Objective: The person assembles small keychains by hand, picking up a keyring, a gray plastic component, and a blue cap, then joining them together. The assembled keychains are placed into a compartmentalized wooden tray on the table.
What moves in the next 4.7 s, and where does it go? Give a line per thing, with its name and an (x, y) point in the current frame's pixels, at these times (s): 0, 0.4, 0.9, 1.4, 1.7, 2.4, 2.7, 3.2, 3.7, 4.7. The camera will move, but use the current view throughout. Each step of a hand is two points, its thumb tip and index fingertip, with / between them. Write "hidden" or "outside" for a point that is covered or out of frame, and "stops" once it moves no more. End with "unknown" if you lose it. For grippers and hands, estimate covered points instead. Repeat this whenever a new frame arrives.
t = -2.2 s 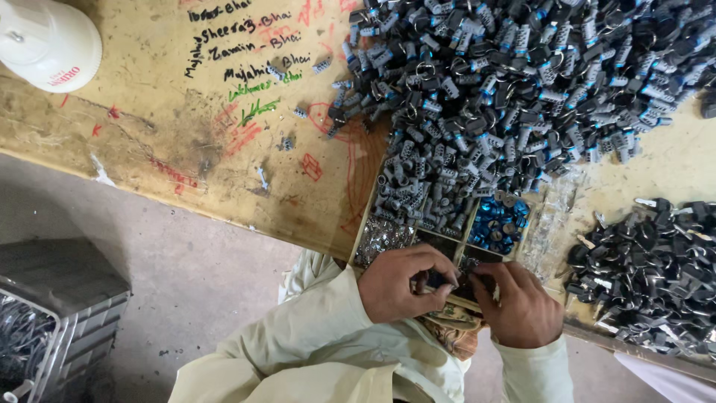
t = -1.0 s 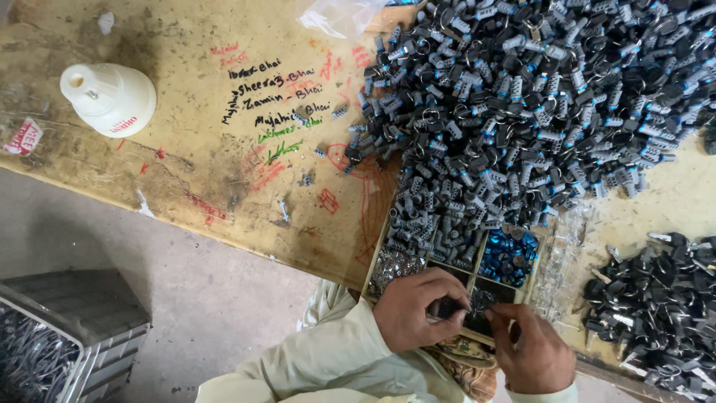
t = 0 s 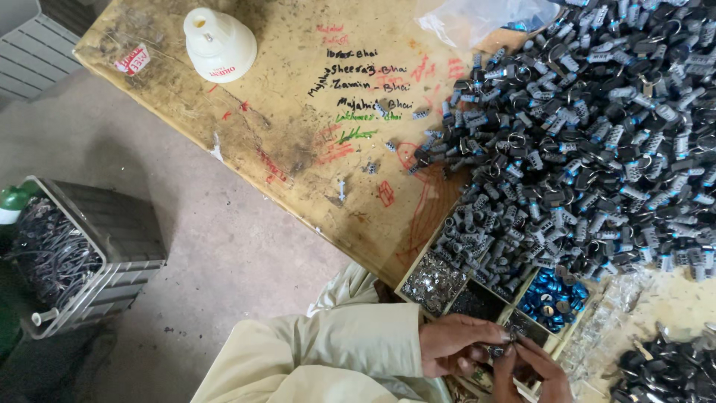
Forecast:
gray plastic lock cylinder: (499, 347) (497, 346) (500, 342) (491, 352) hidden hidden hidden hidden hidden (486, 357)
left hand: (496, 333)/(503, 340) (496, 330)/(504, 336) (493, 330)/(500, 333) (482, 339)/(488, 337) (465, 345)/(472, 345) (468, 342)/(478, 343) (467, 341)/(477, 342) (465, 339)/(475, 341) (455, 327)/(457, 320) (466, 345)/(472, 338)
right hand: (509, 344)/(519, 337) (507, 342)/(515, 338) (507, 343)/(514, 334) (503, 350)/(506, 339) (481, 353)/(485, 346) (481, 350)/(486, 345) (480, 351)/(484, 343) (480, 349)/(484, 341) (491, 339)/(493, 325) (487, 365)/(500, 352)

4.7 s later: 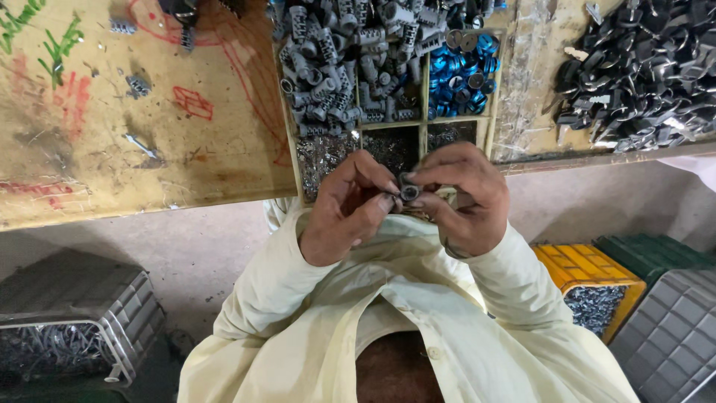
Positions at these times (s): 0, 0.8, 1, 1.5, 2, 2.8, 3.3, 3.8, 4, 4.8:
gray plastic lock cylinder: (409, 193) (391, 181) (413, 220) (389, 185) (378, 184) (382, 207) (391, 156) (427, 163) (414, 158) (404, 162)
blue metal cap: hidden hidden hidden hidden hidden (384, 204) (391, 154) (429, 159) (416, 154) hidden
black keys on a ring: hidden hidden hidden hidden hidden hidden (549, 94) (521, 110) (524, 126) (416, 147)
left hand: (381, 204)/(381, 190) (392, 199)/(387, 182) (401, 233)/(409, 207) (383, 206)/(387, 179) (337, 187)/(333, 162) (378, 216)/(385, 195) (398, 166)/(409, 142) (437, 176)/(449, 152) (424, 166)/(435, 149) (393, 157)/(401, 154)
right hand: (418, 196)/(418, 177) (411, 189)/(413, 173) (406, 225)/(431, 227) (497, 115)/(512, 104) (465, 211)/(466, 197) (466, 203)/(462, 197) (563, 109)/(575, 99) (530, 115)/(557, 96) (535, 140)/(561, 120) (444, 167)/(463, 155)

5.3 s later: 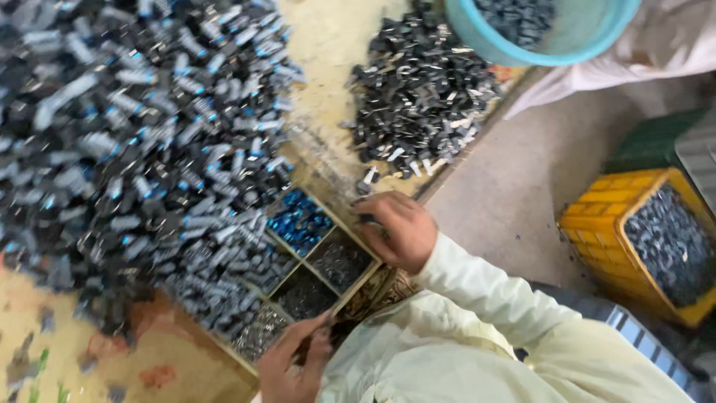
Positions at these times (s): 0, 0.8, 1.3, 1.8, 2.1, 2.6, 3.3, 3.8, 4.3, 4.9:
gray plastic lock cylinder: (344, 258) (364, 198) stops
black keys on a ring: (367, 218) (346, 199) stops
left hand: (315, 341)/(317, 324) (285, 348)/(289, 332) (290, 342)/(288, 322) (280, 359)/(277, 349) (284, 353)/(275, 345) (277, 350)/(259, 333) (271, 370)/(263, 361) (269, 372)/(261, 362) (280, 366)/(270, 354) (288, 356)/(282, 340)
right hand: (364, 230)/(361, 212) (309, 313)/(307, 302) (314, 317)/(302, 306) (309, 320)/(303, 307) (302, 317)/(296, 306) (311, 320)/(302, 310) (300, 283)/(294, 274) (292, 332)/(286, 322) (309, 320)/(293, 312) (335, 274)/(333, 272)

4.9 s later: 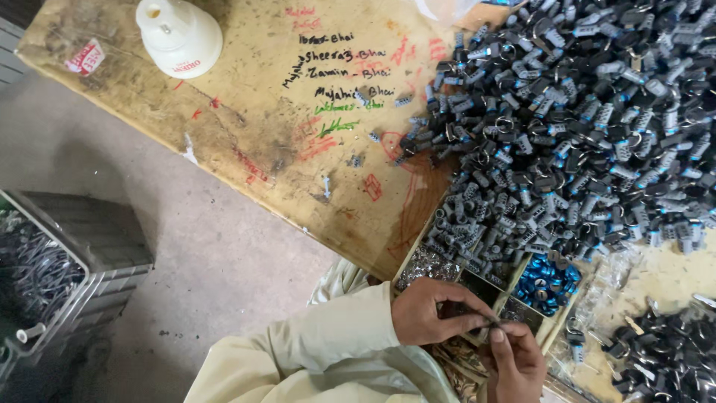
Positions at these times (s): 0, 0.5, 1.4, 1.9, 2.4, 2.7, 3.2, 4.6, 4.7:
gray plastic lock cylinder: (493, 326) (480, 336) (474, 336) (483, 341) (485, 334) (486, 341) hidden (452, 313) (446, 314)
left hand: (478, 325)/(489, 317) (465, 328)/(473, 319) (458, 338)/(462, 328) (463, 344)/(465, 328) (462, 340)/(468, 329) (470, 344)/(473, 335) (478, 342)/(481, 339) (439, 320)/(447, 313) (435, 319)/(447, 315)
right hand: (497, 334)/(498, 331) (494, 338)/(490, 340) (484, 335)/(491, 330) (496, 328)/(496, 323) (502, 338)/(511, 330) (502, 339)/(513, 337) (513, 346)/(522, 340) (459, 326)/(464, 316) (454, 321)/(459, 312)

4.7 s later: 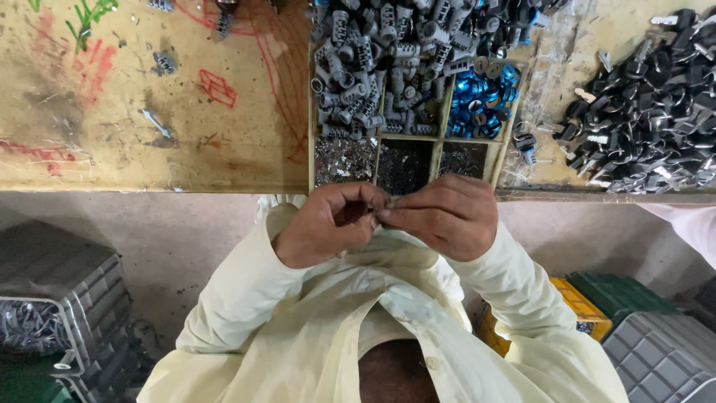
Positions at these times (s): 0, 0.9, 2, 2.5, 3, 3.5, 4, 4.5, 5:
gray plastic lock cylinder: (379, 213) (423, 207) hidden (396, 217) (396, 231) (406, 216) (405, 212) (395, 188) (407, 218)
blue metal cap: hidden hidden hidden hidden hidden (453, 141) (421, 188) (406, 181) (420, 209)
left hand: (372, 223)/(383, 208) (399, 209)/(393, 199) (399, 232)/(399, 206) (388, 233)/(397, 212) (390, 243)/(397, 222) (399, 234)/(411, 203) (392, 223)/(406, 192) (384, 204)/(396, 177) (396, 236)/(403, 203)
right hand: (391, 217)/(389, 212) (429, 220)/(441, 202) (406, 208)/(428, 191) (458, 149)/(462, 132) (456, 141)/(466, 139) (458, 147)/(467, 137) (431, 197)/(426, 173) (419, 192)/(415, 168) (432, 218)/(411, 211)

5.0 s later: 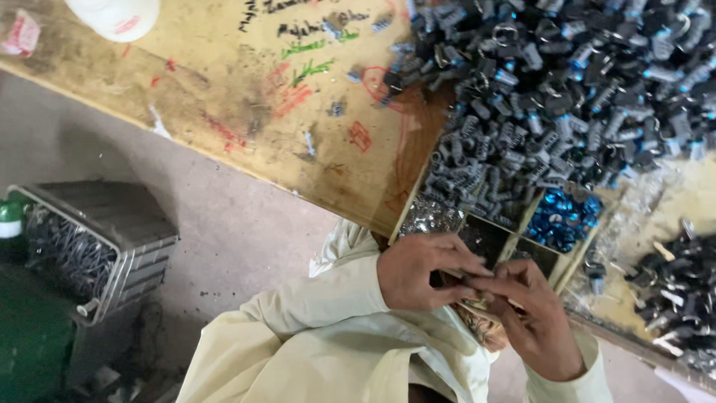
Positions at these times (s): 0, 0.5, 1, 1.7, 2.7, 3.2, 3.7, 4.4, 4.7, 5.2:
gray plastic lock cylinder: (479, 289) (489, 318) (499, 308) (514, 294) (506, 286) (552, 296) hidden hidden hidden hidden
blue metal cap: (492, 287) (491, 314) (500, 304) (516, 289) (537, 290) (545, 290) hidden hidden hidden hidden
black keys on a ring: hidden hidden hidden hidden (549, 270) (522, 280) (494, 303) hidden hidden hidden
left hand: (468, 296)/(485, 272) (473, 329)/(481, 312) (483, 310)/(495, 299) (495, 294)/(513, 280) (484, 285)/(492, 279) (477, 287)/(484, 274) (462, 322)/(466, 302) (429, 251)/(431, 240) (437, 257)/(433, 244) (447, 272)/(457, 260)
right hand: (496, 302)/(481, 286) (497, 310)/(494, 288) (522, 289)/(528, 267) (551, 266)/(556, 246) (547, 272)/(547, 254) (515, 272)/(517, 258) (505, 300)/(507, 272) (482, 266)/(490, 255) (476, 271)/(488, 265) (474, 271)/(479, 260)

